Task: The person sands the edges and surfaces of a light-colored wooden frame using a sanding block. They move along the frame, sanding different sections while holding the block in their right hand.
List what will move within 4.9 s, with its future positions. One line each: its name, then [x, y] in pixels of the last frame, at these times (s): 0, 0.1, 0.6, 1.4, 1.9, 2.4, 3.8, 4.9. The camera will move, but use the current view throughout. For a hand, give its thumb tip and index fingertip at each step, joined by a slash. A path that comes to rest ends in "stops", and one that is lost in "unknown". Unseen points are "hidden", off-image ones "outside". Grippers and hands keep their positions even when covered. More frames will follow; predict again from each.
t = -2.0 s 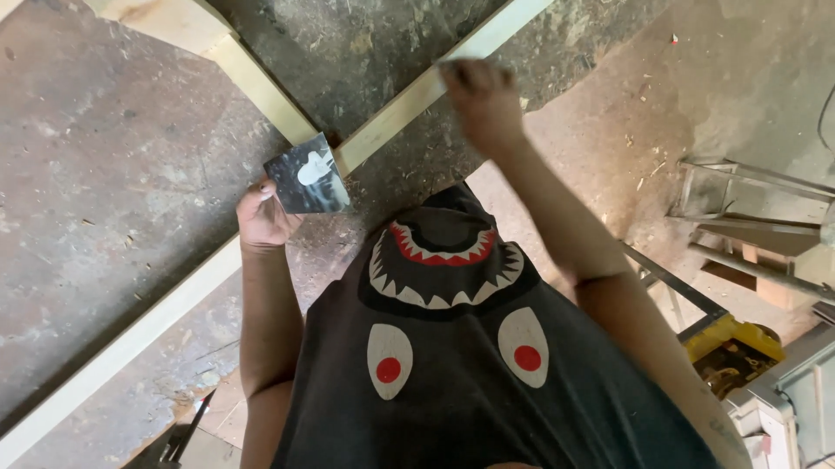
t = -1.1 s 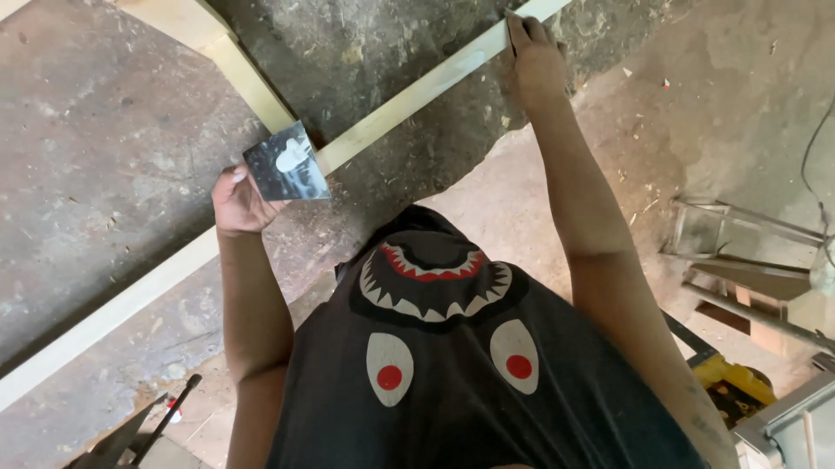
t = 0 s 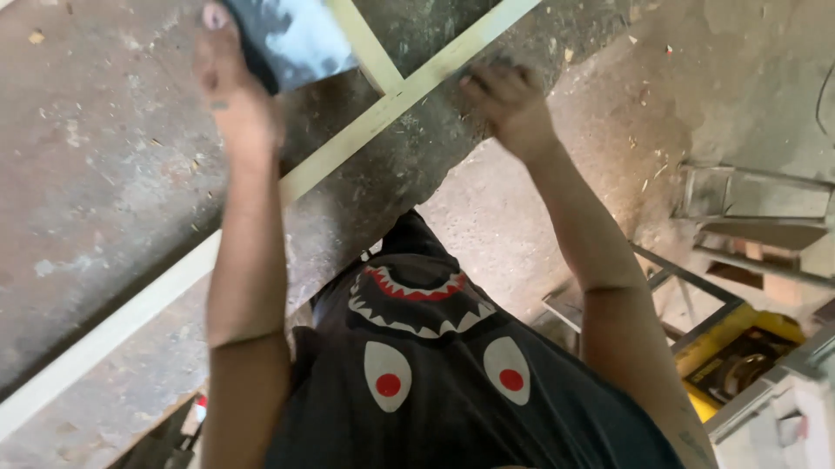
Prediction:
wide metal scraper with black grip and putty: [290, 36] [259, 79] [224, 148] [229, 150] [225, 149] [227, 152] [228, 151] [241, 151]
small dark scraper (sanding tool): [485, 70] [489, 33] [507, 20] [495, 3] [455, 58] [441, 78] [413, 92] [457, 54]
left hand: [229, 41]/[230, 12] [198, 83]/[218, 77] [178, 164]/[190, 148] [182, 164]/[201, 157] [177, 162]/[202, 171] [184, 168]/[202, 173] [182, 170]/[208, 174] [194, 165]/[200, 158]
right hand: [477, 93]/[458, 84] [477, 70]/[473, 47] [514, 38]/[495, 28] [484, 45]/[475, 18] [461, 79]/[439, 57] [429, 110]/[426, 84] [407, 113]/[394, 93] [467, 78]/[442, 52]

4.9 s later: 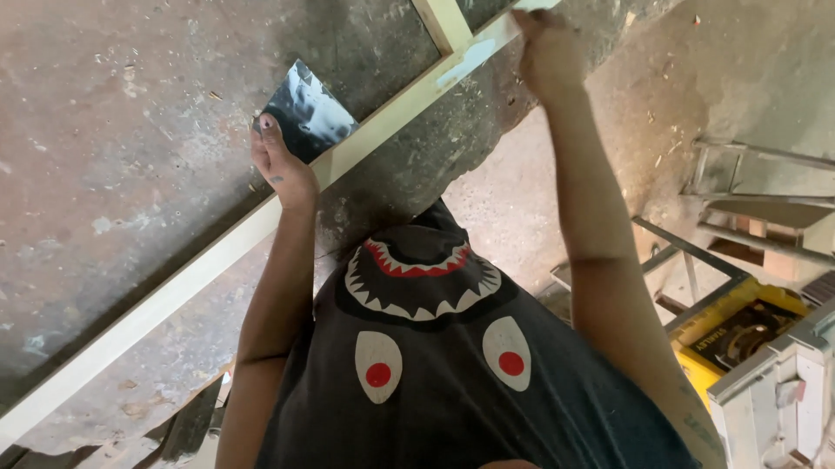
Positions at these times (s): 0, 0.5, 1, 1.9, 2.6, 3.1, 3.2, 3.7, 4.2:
wide metal scraper with black grip and putty: [305, 113] [306, 118] [303, 117] [296, 126] [215, 162] [222, 154] stops
small dark scraper (sanding tool): [530, 17] [481, 59] [479, 68] [477, 82] [466, 60] [390, 155] [400, 153] [404, 145] [402, 132]
left hand: [265, 126]/[260, 120] [265, 130]/[266, 120] [263, 131]/[253, 127] [251, 138]/[246, 135] [167, 183]/[182, 175] [170, 177]/[171, 173] [170, 178]/[168, 184] [168, 180]/[176, 162] [173, 169]/[194, 197]
right hand: [538, 43]/[513, 14] [471, 86]/[460, 70] [554, 55]/[518, 3] [470, 100]/[454, 76] [479, 78]/[450, 57] [400, 168]/[378, 150] [401, 165]/[391, 148] [399, 166]/[398, 146] [407, 147]/[387, 122]

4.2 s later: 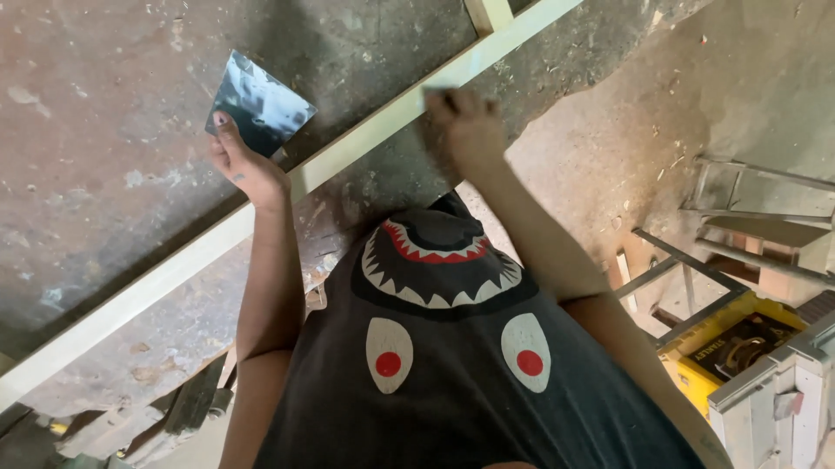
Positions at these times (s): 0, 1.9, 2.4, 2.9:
small dark scraper (sanding tool): [441, 100] [460, 232] [410, 275] [375, 291]
left hand: [218, 114]/[233, 147] outside unknown
right hand: [443, 117]/[428, 89] [450, 199]/[423, 220] [402, 243]/[383, 252] [376, 279]/[367, 267]

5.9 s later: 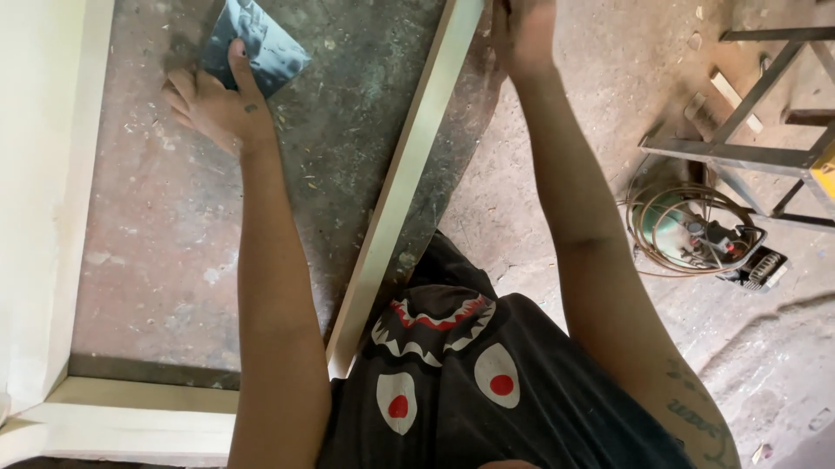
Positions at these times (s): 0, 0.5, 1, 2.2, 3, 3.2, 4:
wide metal scraper with black grip and putty: [254, 48] [251, 50] [254, 50] [256, 60] [255, 60] [260, 65] [253, 78]
small dark scraper (sanding tool): hidden hidden outside [461, 79] [458, 52] [438, 140] [468, 85]
left hand: [235, 47]/[218, 74] [233, 47]/[229, 90] [234, 43]/[229, 83] [232, 52]/[225, 83] [233, 50]/[226, 82] [231, 57]/[221, 75] [227, 80]/[222, 98]
right hand: [501, 30]/[492, 15] outside [509, 31]/[467, 6] [494, 89]/[438, 81] [466, 55]/[435, 55] [440, 157]/[410, 150] [492, 106]/[449, 88]

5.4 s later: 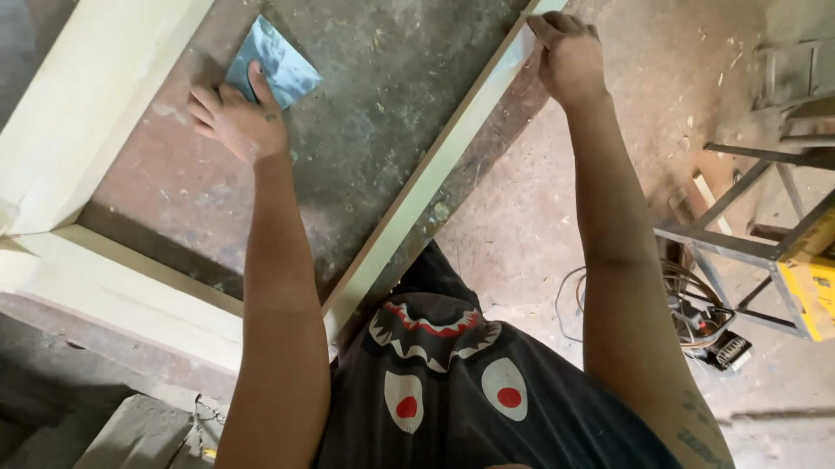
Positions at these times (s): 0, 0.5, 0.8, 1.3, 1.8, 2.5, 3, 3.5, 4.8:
wide metal scraper with black grip and putty: [274, 66] [274, 81] [272, 81] [272, 81] [280, 88] [274, 75] [274, 85] [247, 178] [198, 223]
small dark scraper (sanding tool): [539, 22] [448, 180] [486, 108] [507, 72] [468, 150] [501, 82] [426, 240] [437, 161] hidden
left hand: [254, 64]/[241, 96] [251, 72]/[241, 96] [248, 72]/[234, 91] [250, 72]/[242, 99] [250, 74]/[213, 61] [251, 72]/[237, 88] [247, 78]/[241, 93] [225, 178]/[206, 195] [176, 214]/[166, 218]
right hand: [557, 45]/[530, 16] [470, 185]/[438, 176] [478, 128]/[482, 109] [528, 93]/[496, 66] [491, 164]/[458, 143] [520, 97]/[487, 80] [435, 241]/[418, 238] [429, 174]/[424, 175] [481, 173]/[441, 145]

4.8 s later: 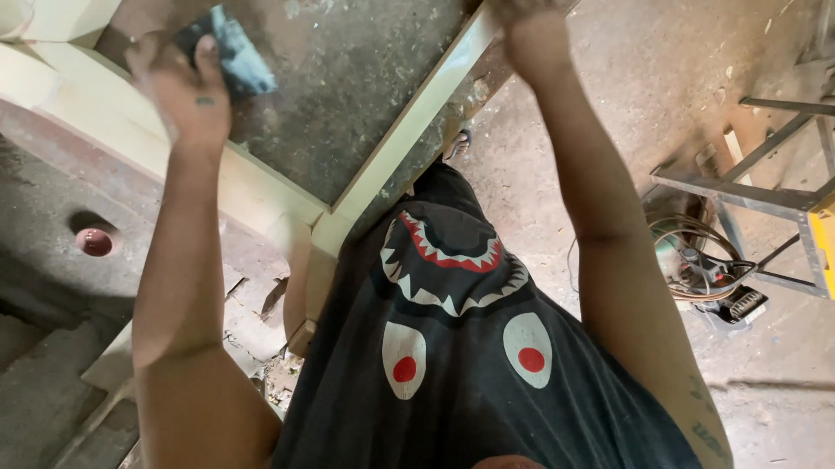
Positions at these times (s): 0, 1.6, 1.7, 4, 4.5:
wide metal scraper with black grip and putty: [227, 55] hidden hidden [212, 111] [210, 112]
small dark scraper (sanding tool): hidden [424, 119] [410, 168] [400, 205] [420, 154]
right hand: [537, 28]/outside [447, 133]/[415, 116] [418, 198]/[393, 174] [405, 235]/[376, 220] [427, 180]/[400, 161]

